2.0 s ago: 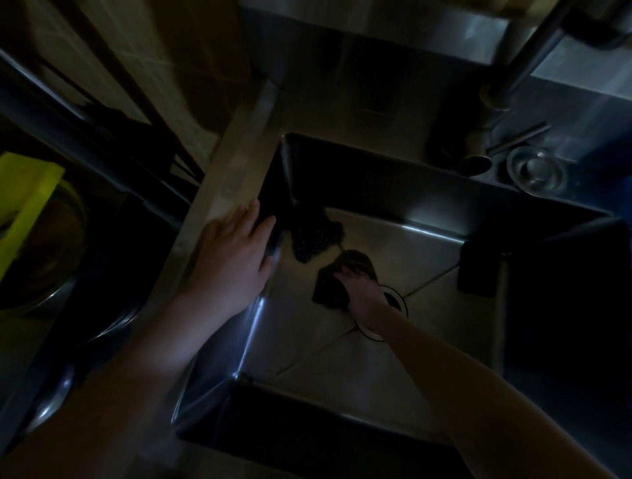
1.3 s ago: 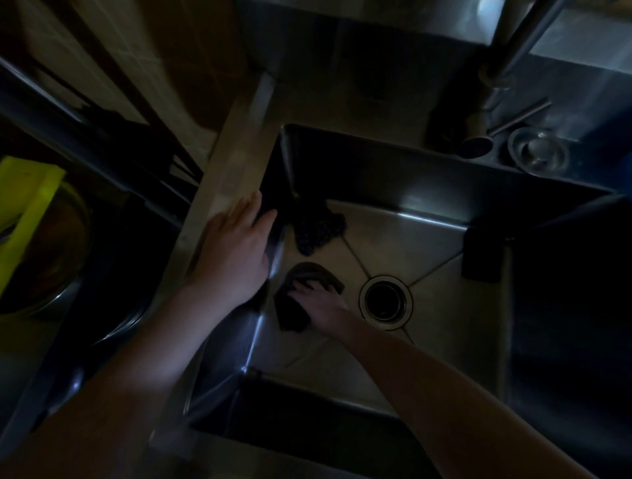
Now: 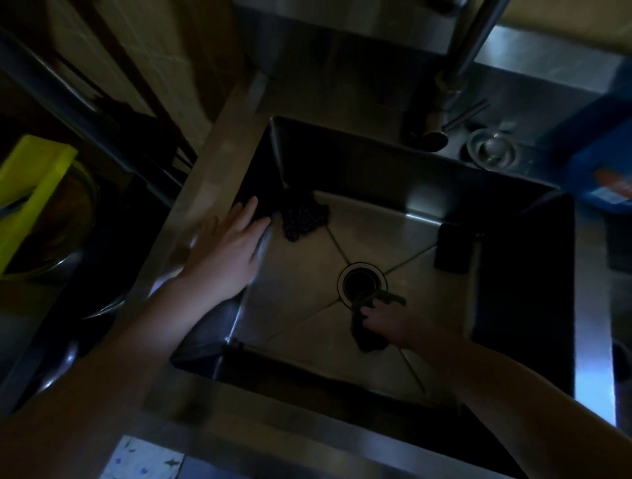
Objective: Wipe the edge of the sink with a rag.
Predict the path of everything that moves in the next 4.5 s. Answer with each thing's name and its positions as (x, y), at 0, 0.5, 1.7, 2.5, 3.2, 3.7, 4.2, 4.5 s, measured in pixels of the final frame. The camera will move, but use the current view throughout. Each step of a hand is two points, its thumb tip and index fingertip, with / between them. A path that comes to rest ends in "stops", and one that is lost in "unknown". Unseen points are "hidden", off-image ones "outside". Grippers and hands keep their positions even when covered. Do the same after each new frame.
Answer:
gray-brown rag: (373, 320) (379, 290) (453, 259) (473, 221) outside hidden hidden hidden
left hand: (252, 248)/(265, 214) (266, 276)/(273, 233) (293, 276)/(286, 213) (229, 134)/(229, 38) outside unknown
right hand: (383, 326)/(368, 319) (397, 302)/(378, 275) (468, 256)/(440, 218) (493, 197)/(447, 150) (138, 3)/outside unknown

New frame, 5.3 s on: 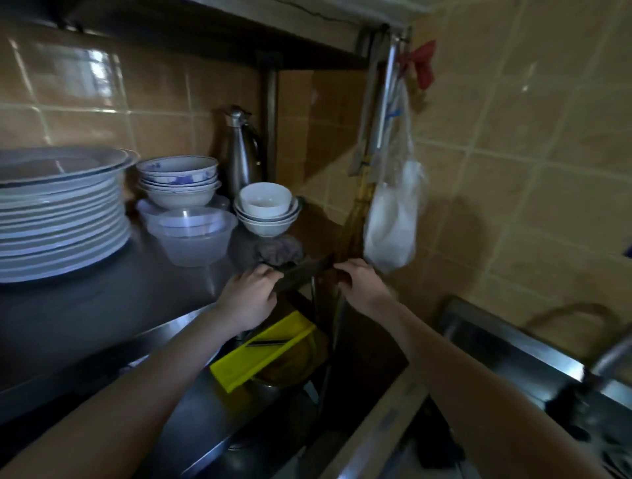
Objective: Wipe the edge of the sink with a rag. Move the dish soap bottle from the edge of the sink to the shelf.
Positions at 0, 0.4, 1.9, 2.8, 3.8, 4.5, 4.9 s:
blue dish soap pump bottle: outside outside outside outside outside outside (616, 312)
left hand: (276, 290)/(284, 271) (369, 313)/(377, 295) outside outside outside outside outside/(570, 241)
right hand: (343, 280)/(335, 264) (442, 342)/(431, 319) outside outside outside outside (608, 354)/(613, 295)

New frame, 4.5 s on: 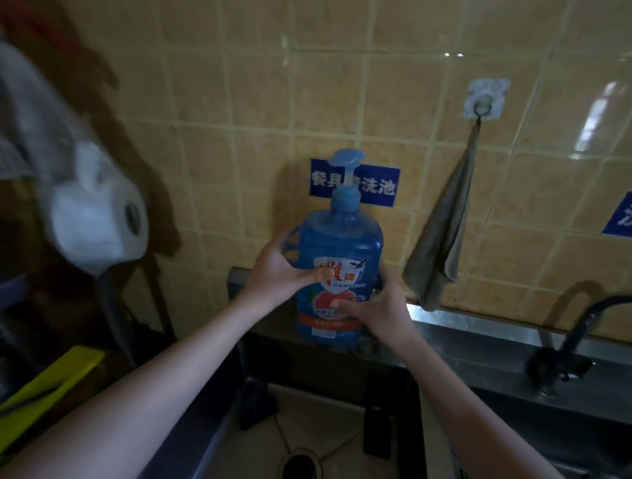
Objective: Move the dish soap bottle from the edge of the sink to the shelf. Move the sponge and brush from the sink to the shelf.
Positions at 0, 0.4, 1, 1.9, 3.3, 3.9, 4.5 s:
blue dish soap pump bottle: (338, 272) (186, 258) outside outside outside outside hidden
left hand: (334, 269)/(308, 226) (172, 256)/(147, 204) outside outside outside (35, 316)/(22, 292) (196, 353)/(196, 336)
right hand: (331, 306)/(353, 260) (185, 296)/(215, 240) outside outside outside (100, 328)/(114, 288) (241, 381)/(253, 351)

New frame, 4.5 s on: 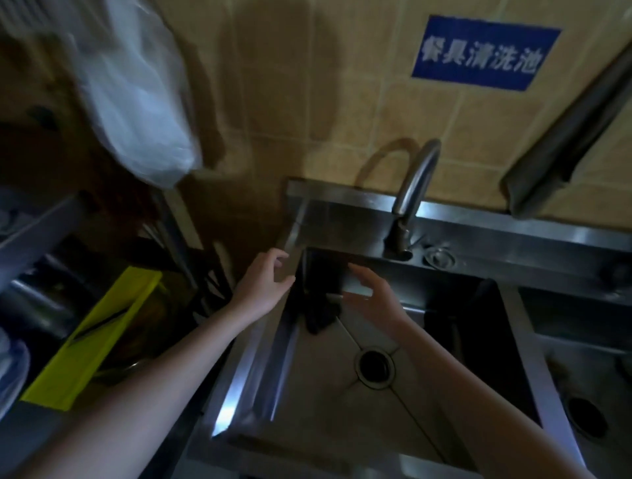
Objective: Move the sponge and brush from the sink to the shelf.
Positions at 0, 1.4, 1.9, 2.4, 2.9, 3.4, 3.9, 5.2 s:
steel wool scrubber: (320, 313) (325, 304) (329, 313) (329, 310) (365, 311) (371, 311) (369, 305) (110, 247)
black rectangular sponge: (438, 331) (438, 331) (438, 331) (438, 331) (435, 328) (432, 325) (423, 319) (224, 226)
left hand: (294, 273)/(288, 255) (342, 308)/(325, 297) (341, 323)/(325, 301) (337, 318)/(326, 297) (372, 320)/(367, 297) (380, 320)/(373, 297) (377, 315)/(371, 290) (123, 265)/(91, 227)
right hand: (346, 298)/(350, 268) (403, 336)/(396, 327) (395, 344)/(387, 334) (417, 351)/(416, 336) (427, 334)/(438, 319) (425, 328)/(436, 315) (417, 327)/(427, 312) (218, 252)/(221, 220)

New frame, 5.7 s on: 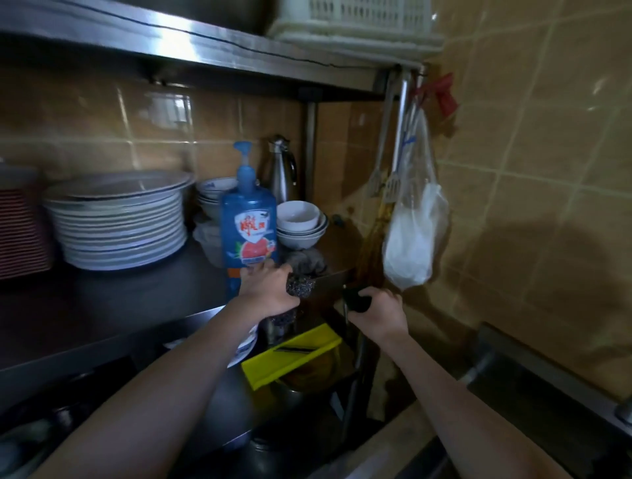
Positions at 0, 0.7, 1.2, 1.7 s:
steel wool scrubber: (295, 284) (179, 305) (125, 300) (113, 290)
black rectangular sponge: (357, 297) (259, 304) (209, 298) (182, 287)
left hand: (299, 299)/(289, 269) (193, 321)/(181, 294) (137, 316)/(119, 285) (120, 302)/(108, 285)
right hand: (350, 312)/(359, 292) (256, 321)/(264, 296) (206, 315)/(214, 293) (177, 300)/(189, 282)

